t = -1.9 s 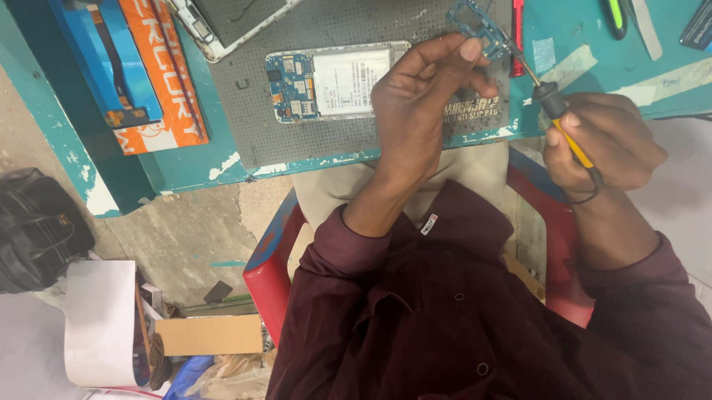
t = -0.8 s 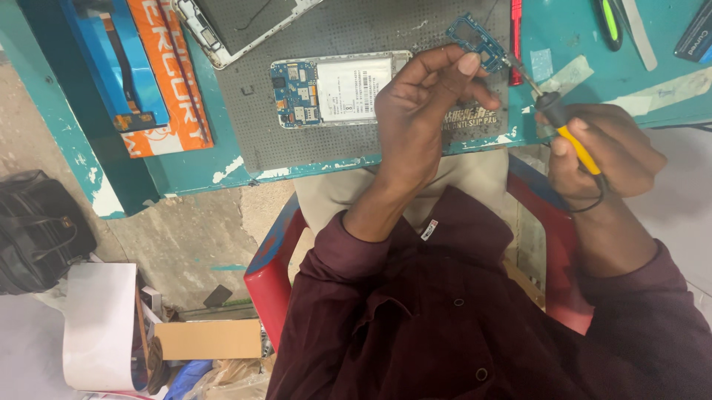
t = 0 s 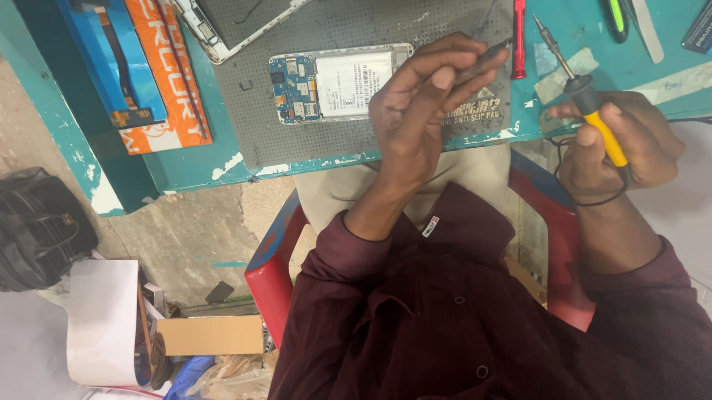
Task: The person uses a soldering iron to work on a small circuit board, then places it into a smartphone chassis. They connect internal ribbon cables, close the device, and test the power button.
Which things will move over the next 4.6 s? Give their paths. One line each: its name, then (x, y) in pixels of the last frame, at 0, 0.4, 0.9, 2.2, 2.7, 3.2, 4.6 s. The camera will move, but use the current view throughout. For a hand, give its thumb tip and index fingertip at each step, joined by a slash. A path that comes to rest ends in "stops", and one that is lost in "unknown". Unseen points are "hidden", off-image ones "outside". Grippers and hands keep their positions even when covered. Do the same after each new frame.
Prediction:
yellow and black soldering iron: (586, 101) (578, 105) (568, 113) (563, 111) (564, 118) (564, 118) (563, 129)
small blue circuit board: (483, 60) (494, 67) (503, 77) (489, 80) (489, 88) (490, 90) (491, 103)
left hand: (446, 78)/(466, 73) (481, 89)/(466, 54) (486, 84)/(487, 63) (473, 80)/(482, 63) (471, 90)/(480, 73) (473, 91)/(482, 74) (474, 101)/(484, 87)
right hand: (586, 136)/(606, 109) (576, 138)/(595, 110) (566, 143)/(588, 125) (558, 138)/(578, 128) (556, 144)/(576, 134) (555, 146)/(577, 134) (555, 154)/(577, 144)

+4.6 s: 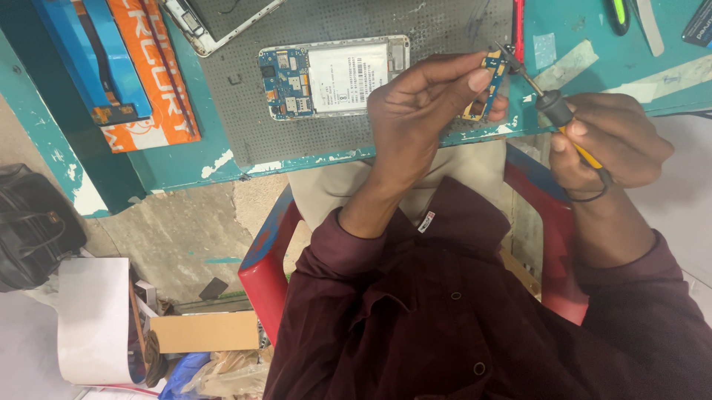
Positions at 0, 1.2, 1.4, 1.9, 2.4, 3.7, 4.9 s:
left hand: (476, 82)/(486, 69) (477, 86)/(484, 68) (478, 86)/(483, 68) (476, 89)/(482, 70) (476, 90)/(482, 72) (474, 86)/(482, 70) (463, 89)/(470, 72)

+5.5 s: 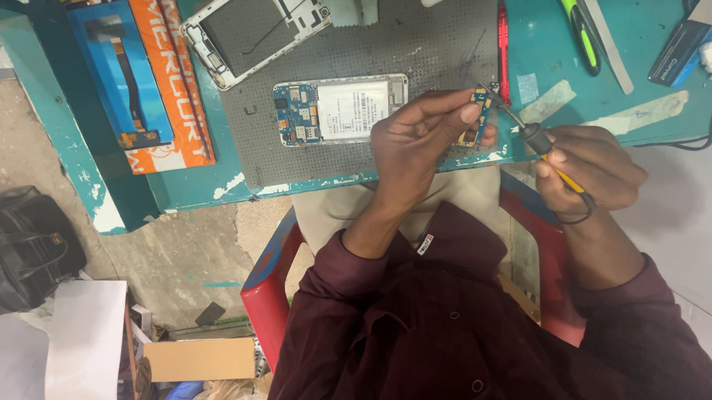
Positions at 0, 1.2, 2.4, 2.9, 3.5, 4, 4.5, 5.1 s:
yellow and black soldering iron: (537, 140) (595, 131) (577, 133) (574, 129) (576, 131) (577, 133) (560, 136) (544, 140)
small blue circuit board: (482, 113) (485, 102) (454, 63) (439, 54) (444, 90) (456, 79) (474, 86) (478, 99)
left hand: (467, 116)/(472, 101) (467, 117)/(461, 101) (459, 63)/(442, 28) (452, 55)/(434, 33) (444, 84)/(443, 62) (458, 100)/(444, 50) (463, 107)/(465, 89) (468, 115)/(471, 105)
right hand: (535, 162)/(553, 153) (594, 166)/(616, 142) (579, 161)/(596, 142) (576, 159)/(597, 141) (578, 160)/(599, 140) (576, 161)/(596, 141) (562, 167)/(580, 147) (544, 166)/(562, 149)

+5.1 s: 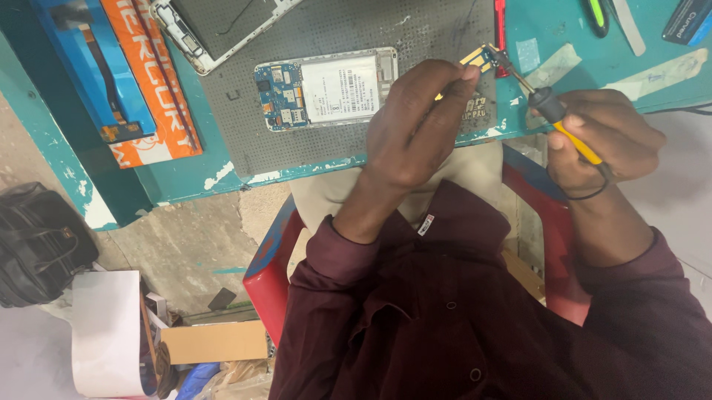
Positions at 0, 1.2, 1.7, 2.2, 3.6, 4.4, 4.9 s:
yellow and black soldering iron: (550, 107) hidden hidden hidden hidden outside outside
small blue circuit board: (475, 63) (499, 67) (501, 67) (502, 69) hidden (480, 67) (472, 63)
left hand: (466, 83)/(467, 71) (488, 91)/(500, 75) (488, 93)/(499, 77) (485, 87)/(500, 73) (508, 70)/(526, 58) (470, 84)/(482, 68) (461, 79)/(469, 63)

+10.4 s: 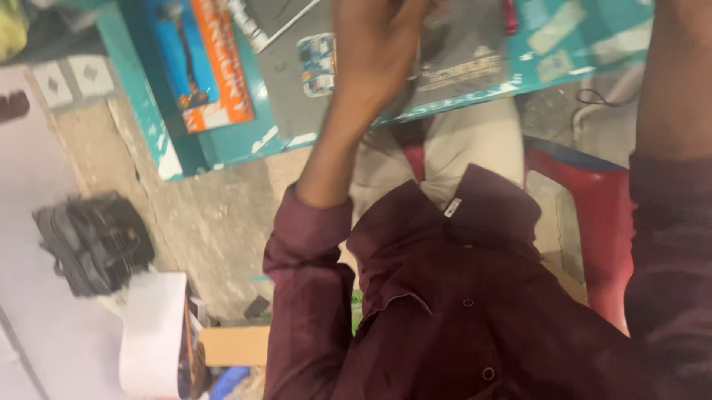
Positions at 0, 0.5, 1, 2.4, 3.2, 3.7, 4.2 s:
small blue circuit board: hidden (388, 88) (412, 100) (424, 120) (434, 53) (423, 58) (426, 63)

